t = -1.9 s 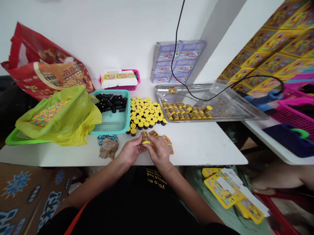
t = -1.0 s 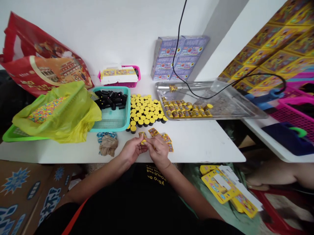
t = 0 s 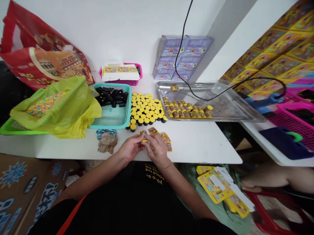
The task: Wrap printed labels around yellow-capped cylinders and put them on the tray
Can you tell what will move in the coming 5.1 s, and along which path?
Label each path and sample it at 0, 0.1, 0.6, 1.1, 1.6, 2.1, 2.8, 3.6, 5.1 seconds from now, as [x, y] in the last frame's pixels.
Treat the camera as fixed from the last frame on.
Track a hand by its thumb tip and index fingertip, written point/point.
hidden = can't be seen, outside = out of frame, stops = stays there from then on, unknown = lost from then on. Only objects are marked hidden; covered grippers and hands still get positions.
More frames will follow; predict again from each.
yellow-capped cylinder with printed label: [144, 138] [143, 135] [144, 136] [143, 135] [144, 137] [148, 139] hidden hidden [176, 96]
left hand: [143, 133]/[144, 135] [142, 132]/[144, 134] [145, 134]/[145, 137] [141, 130]/[144, 133] [144, 133]/[142, 137] [148, 132]/[145, 134] [161, 156]/[158, 155] [174, 188]/[165, 178] [160, 135]/[158, 138]
right hand: [145, 142]/[143, 135] [146, 141]/[144, 134] [148, 141]/[145, 136] [147, 140]/[145, 134] [148, 140]/[144, 136] [147, 142]/[148, 134] [165, 134]/[163, 133] [182, 148]/[180, 147] [174, 97]/[175, 95]

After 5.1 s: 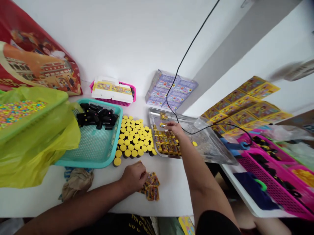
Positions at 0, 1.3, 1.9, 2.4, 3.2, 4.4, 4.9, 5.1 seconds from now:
yellow-capped cylinder with printed label: [165, 126] [160, 134] stops
yellow printed label sleeve: hidden hidden hidden [141, 161] [126, 177] [106, 184] [104, 195] [104, 200]
left hand: [146, 173]/[144, 177] [108, 182]/[100, 178] [95, 188]/[97, 175] [132, 176]/[129, 177] [126, 183]/[125, 179] [110, 187]/[106, 186] [111, 191]/[111, 182] [112, 196]/[111, 184]
right hand: [163, 127]/[165, 125] [169, 181]/[169, 189] [152, 171]/[152, 175] [140, 161]/[143, 164] [128, 173]/[131, 174] [114, 181]/[119, 176] [110, 182]/[118, 176] [111, 181]/[118, 176]

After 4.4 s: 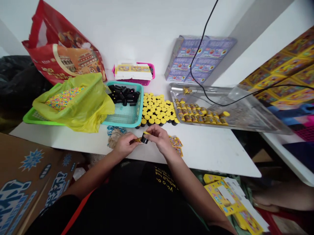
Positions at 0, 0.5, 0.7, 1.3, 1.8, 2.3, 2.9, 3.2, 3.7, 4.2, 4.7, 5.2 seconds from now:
yellow-capped black cylinder: [145, 138] [142, 137] [143, 137] [146, 149] [152, 144] [154, 149] [154, 150] [153, 140] [150, 138] stops
yellow printed label sleeve: [138, 140] [138, 146] [138, 149] [140, 144] [143, 139] [144, 142] [141, 142] [143, 145] [143, 146] [142, 142] [145, 146] [147, 150]
left hand: [142, 142]/[138, 142] [143, 143]/[141, 140] [144, 145]/[141, 140] [145, 139]/[142, 134] [143, 141]/[139, 143] [144, 143]/[140, 144] [141, 142]/[138, 142] [143, 146]/[139, 145] [144, 145]/[144, 145] [146, 145]/[146, 143] [148, 144]/[149, 143] [148, 146]/[151, 146]
right hand: [144, 135]/[148, 133] [142, 135]/[147, 133] [142, 135]/[147, 133] [144, 145]/[144, 144] [152, 139]/[150, 136] [150, 147]/[149, 145] [152, 147]/[146, 138] [153, 137]/[151, 134] [150, 135]/[151, 133] [147, 136]/[153, 135] stops

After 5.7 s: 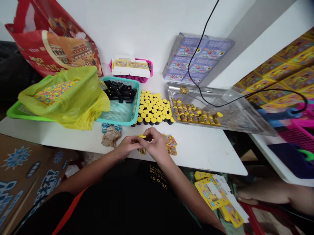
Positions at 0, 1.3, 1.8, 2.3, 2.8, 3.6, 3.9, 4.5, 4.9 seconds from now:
yellow-capped black cylinder: [142, 140] [141, 142] [143, 138] [146, 134] [145, 132] [143, 136] stops
yellow printed label sleeve: [142, 149] [136, 145] [139, 140] [142, 134] [145, 129] [143, 133] stops
left hand: [145, 146]/[144, 145] [138, 140]/[140, 142] unknown
right hand: [140, 138]/[145, 137] [140, 145]/[138, 138] unknown

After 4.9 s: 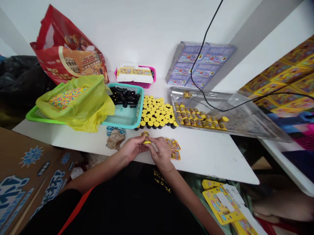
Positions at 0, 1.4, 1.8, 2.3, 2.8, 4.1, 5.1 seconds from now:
yellow-capped black cylinder: [147, 140] [145, 141] [147, 139] [149, 139] [148, 140] [159, 139] [168, 136]
yellow printed label sleeve: [145, 136] [144, 137] [147, 136] [149, 137] [147, 138] [159, 137] [168, 136]
left hand: [146, 135]/[148, 137] [146, 134]/[146, 139] [145, 133]/[148, 137] [147, 134]/[149, 137] [149, 137]/[150, 138] [159, 133]/[159, 136] [169, 133]/[167, 135]
right hand: [148, 143]/[147, 138] [148, 144]/[145, 141] [149, 143]/[147, 139] [151, 143]/[150, 137] [152, 142]/[150, 140] [162, 141]/[162, 136] [170, 140]/[170, 133]

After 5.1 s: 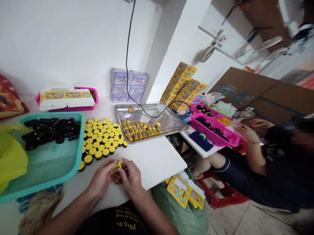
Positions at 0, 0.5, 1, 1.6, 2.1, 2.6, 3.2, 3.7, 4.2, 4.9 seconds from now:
yellow-capped black cylinder: [116, 168] [131, 155] [149, 142] [162, 132] stops
yellow printed label sleeve: [116, 168] [131, 155] [149, 142] [162, 132] stops
left hand: [118, 162]/[118, 163] [115, 160]/[118, 164] [117, 162]/[116, 167] [118, 162]/[117, 168] [118, 161]/[117, 167] [115, 159]/[108, 170] [52, 202]/[52, 188] [119, 177]/[114, 175] [121, 173]/[114, 175] [120, 169]/[117, 176]
right hand: [121, 169]/[120, 160] [132, 157]/[135, 153] unknown

